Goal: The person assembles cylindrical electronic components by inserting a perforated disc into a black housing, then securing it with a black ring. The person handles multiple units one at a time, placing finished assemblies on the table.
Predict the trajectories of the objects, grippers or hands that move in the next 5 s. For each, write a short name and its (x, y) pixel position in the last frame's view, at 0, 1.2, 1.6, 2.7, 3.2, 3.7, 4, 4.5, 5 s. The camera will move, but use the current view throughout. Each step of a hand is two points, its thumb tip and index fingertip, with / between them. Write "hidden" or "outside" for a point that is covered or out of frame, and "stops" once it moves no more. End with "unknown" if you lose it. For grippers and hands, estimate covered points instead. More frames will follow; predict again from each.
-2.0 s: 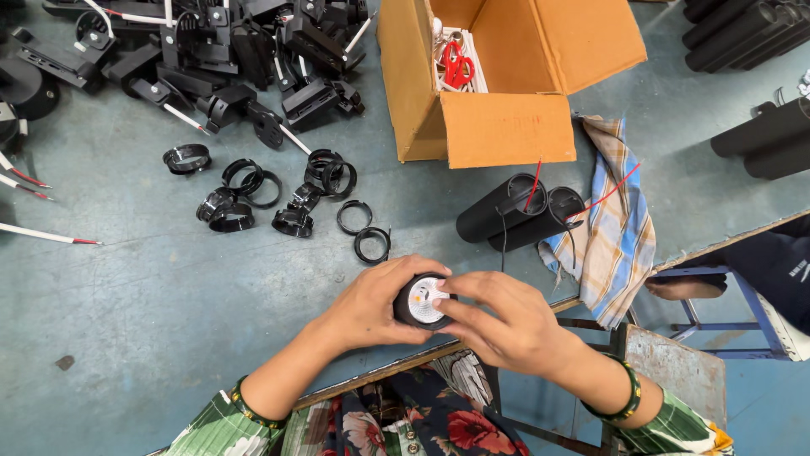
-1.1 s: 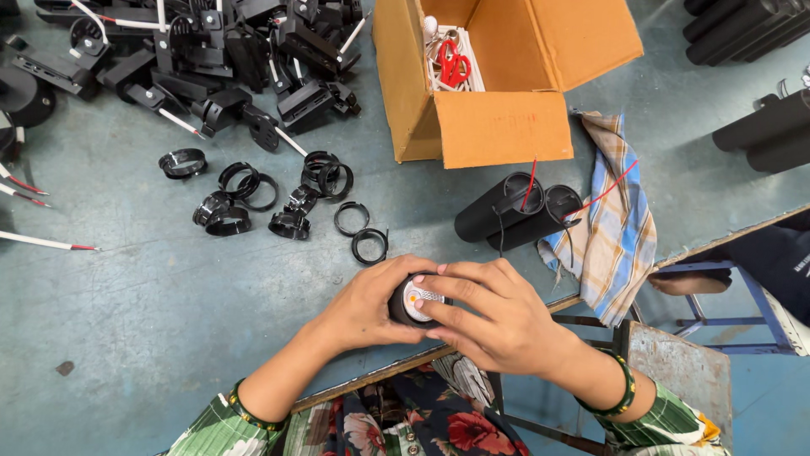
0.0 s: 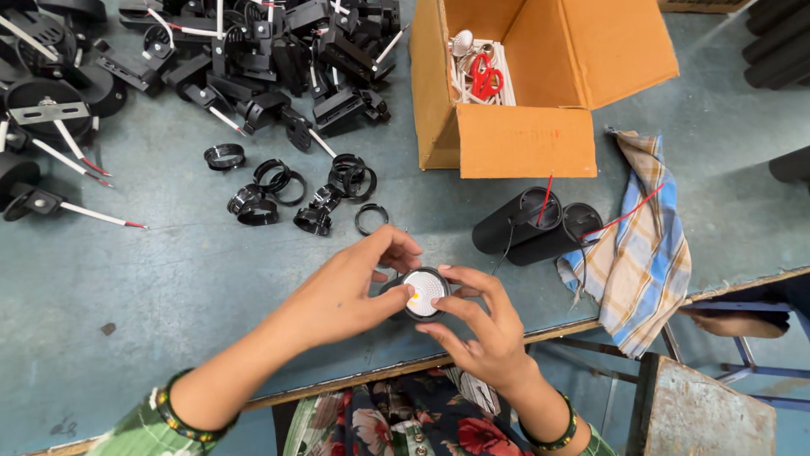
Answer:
black cylindrical lamp housing: (415, 295) (417, 261) (391, 310) (415, 313) (418, 303) (410, 307) (420, 313) stops
silver faceted reflector disc: (424, 294) (252, 312) (261, 321) (411, 313) (414, 299) (416, 307) (422, 318) (429, 319) (429, 315)
left hand: (408, 292)/(411, 253) (231, 294)/(251, 278) (240, 305)/(258, 282) (409, 339)/(414, 287) (405, 326)/(423, 282) (406, 304)/(403, 278) (418, 312)/(411, 288) stops
right hand: (422, 327)/(438, 299) (400, 303)/(377, 280) (422, 311)/(380, 290) (410, 332)/(414, 265) (427, 319)/(429, 304) (424, 333)/(430, 326) (424, 345)/(428, 338) (425, 346)/(428, 343) (429, 342)/(434, 333)

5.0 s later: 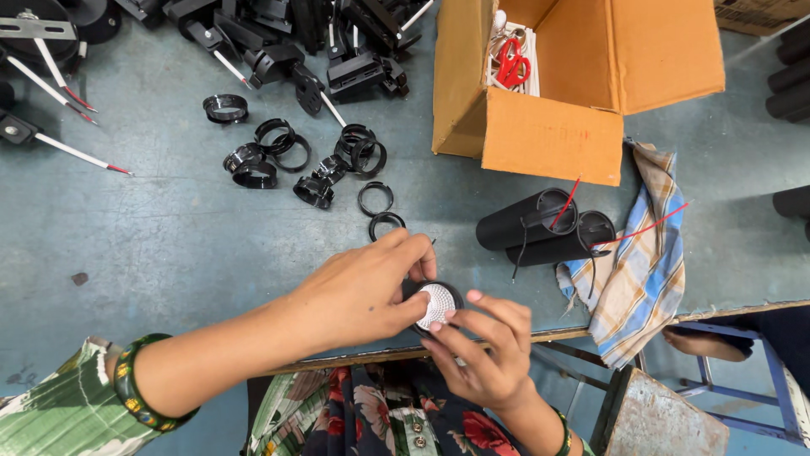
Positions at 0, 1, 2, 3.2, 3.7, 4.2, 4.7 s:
black cylindrical lamp housing: (429, 305) (424, 305) (416, 306) (411, 304) (408, 284) (402, 290) (396, 290)
silver faceted reflector disc: (434, 307) (430, 315) (421, 311) (423, 302) (419, 279) (404, 278) (392, 279)
black retaining ring: (313, 193) (313, 193) (313, 193) (313, 193) (308, 183) (316, 201) (372, 292)
left hand: (427, 305)/(421, 276) (430, 305)/(427, 279) (414, 300)/(419, 280) (411, 271)/(419, 256) (314, 209)/(302, 169) (326, 224)/(317, 173) (359, 325)/(382, 259)
right hand: (427, 334)/(437, 327) (438, 345)/(436, 337) (420, 343)/(426, 326) (416, 354)/(471, 319) (399, 315)/(443, 265) (385, 313)/(430, 251) (373, 312)/(395, 262)

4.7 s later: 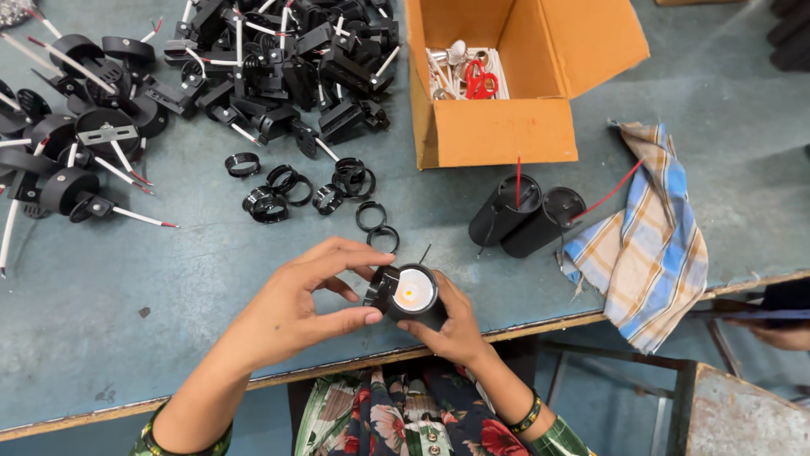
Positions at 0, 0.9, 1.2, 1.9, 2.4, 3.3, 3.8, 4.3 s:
black cylindrical lamp housing: (418, 299) (418, 306) (423, 308) (427, 312) (427, 313) (435, 309) (434, 313) (430, 314)
silver faceted reflector disc: (413, 289) (405, 297) (409, 301) (414, 307) (415, 306) (428, 300) (423, 309) (417, 311)
black retaining ring: (381, 289) (414, 294) (416, 296) (419, 295) (419, 295) (432, 294) (429, 300) (426, 301)
left hand: (374, 320)/(387, 261) (423, 325)/(417, 269) (434, 324)/(404, 276) (419, 334)/(426, 276) (422, 330)/(424, 276) (408, 318)/(415, 284) (423, 334)/(422, 284) (417, 334)/(416, 286)
right hand: (402, 324)/(414, 274) (404, 326)/(413, 276) (414, 325)/(414, 279) (411, 332)/(423, 281) (413, 330)/(417, 281) (413, 325)/(423, 276) (417, 329)/(422, 285) (418, 332)/(419, 283)

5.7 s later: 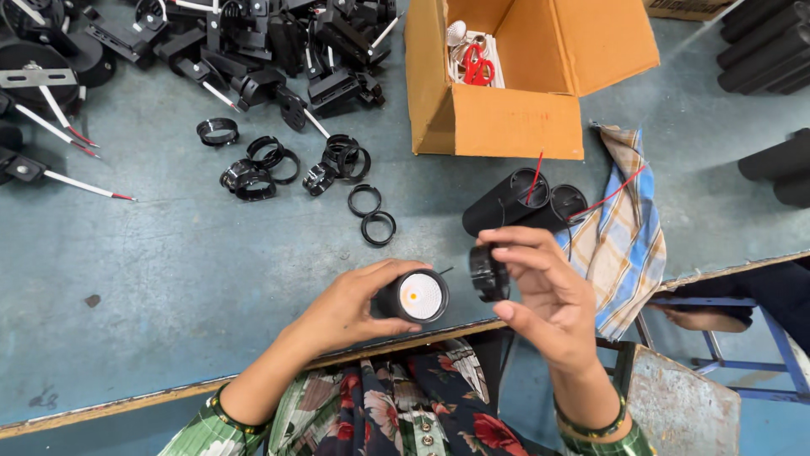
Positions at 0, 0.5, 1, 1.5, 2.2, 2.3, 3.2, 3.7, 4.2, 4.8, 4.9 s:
black cylindrical lamp housing: (410, 295) (380, 312) (389, 311) (400, 298) (394, 294) (391, 296) (391, 292) stops
silver faceted reflector disc: (420, 295) (385, 313) (396, 311) (409, 298) (413, 291) (414, 292) (408, 289) stops
black retaining ring: (489, 272) (455, 308) (453, 309) (464, 293) (430, 298) (418, 302) (406, 291) (408, 288) stops
left hand: (415, 333)/(425, 267) (379, 345)/(406, 286) (387, 345)/(408, 286) (406, 339)/(413, 273) (410, 332)/(415, 266) (410, 333)/(414, 269) (403, 330)/(405, 263) (400, 327)/(406, 261) (405, 328)/(410, 260) stops
right hand: (498, 308)/(497, 253) (483, 324)/(454, 280) (480, 324)/(451, 286) (489, 312)/(465, 263) (442, 331)/(427, 269) (433, 338)/(412, 277) (400, 325)/(404, 261) (406, 319)/(407, 255) (416, 321)/(402, 262) stops

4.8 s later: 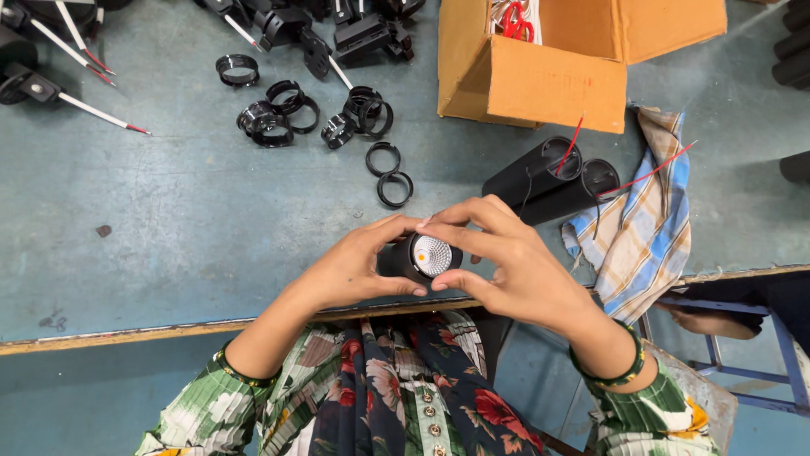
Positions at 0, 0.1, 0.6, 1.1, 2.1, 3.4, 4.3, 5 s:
black cylindrical lamp housing: (410, 257) (411, 256) (411, 273) (410, 268) (417, 259) (404, 283) (410, 266) (421, 274)
silver faceted reflector disc: (432, 255) (431, 254) (422, 275) (421, 271) (430, 259) (392, 280) (402, 258) hidden
black retaining ring: (435, 255) (435, 254) (426, 273) (426, 267) (434, 259) (425, 279) (423, 259) (433, 272)
left hand: (423, 297)/(430, 230) (422, 297)/(429, 230) (408, 305)/(419, 241) (408, 302)/(418, 238) (420, 301)/(430, 228) (403, 305)/(433, 265) (401, 289)/(436, 245) (398, 296)/(420, 268)
right hand: (441, 290)/(426, 227) (442, 288)/(424, 228) (427, 309)/(416, 251) (423, 296)/(414, 244) (436, 310)/(429, 227) (387, 290)/(403, 237) (396, 297)/(403, 236) (421, 289)/(407, 240)

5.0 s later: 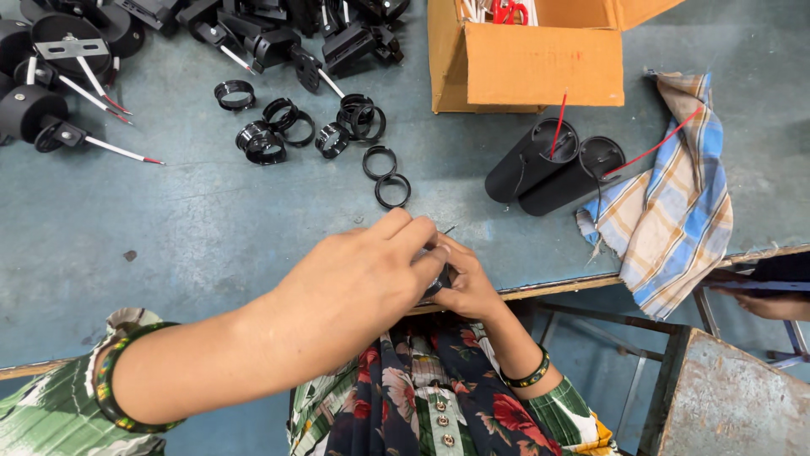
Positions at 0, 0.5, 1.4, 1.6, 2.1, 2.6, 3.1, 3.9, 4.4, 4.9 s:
black cylindrical lamp housing: (435, 275) (442, 275) (419, 257) (420, 258) (424, 257) (422, 256) (424, 254) (423, 260) stops
black retaining ring: (429, 271) (440, 270) (427, 253) (428, 256) (426, 257) (429, 252) (431, 251) (430, 258) stops
left hand: (395, 299)/(415, 268) (411, 290)/(421, 265) (413, 235)/(408, 226) (418, 239)/(414, 230) (412, 261)/(419, 228) (414, 234)/(405, 227) (419, 229)/(407, 224) (417, 238)/(397, 234) (408, 246)/(390, 242) (417, 241)/(395, 243)
right hand: (437, 291)/(417, 242) (425, 287)/(418, 256) (425, 286)/(443, 258) (425, 289)/(438, 257) (423, 289)/(441, 262) (431, 282)/(446, 257) (427, 280)/(442, 262) (437, 283)/(454, 267) (430, 297)/(451, 260) (426, 293)/(449, 274)

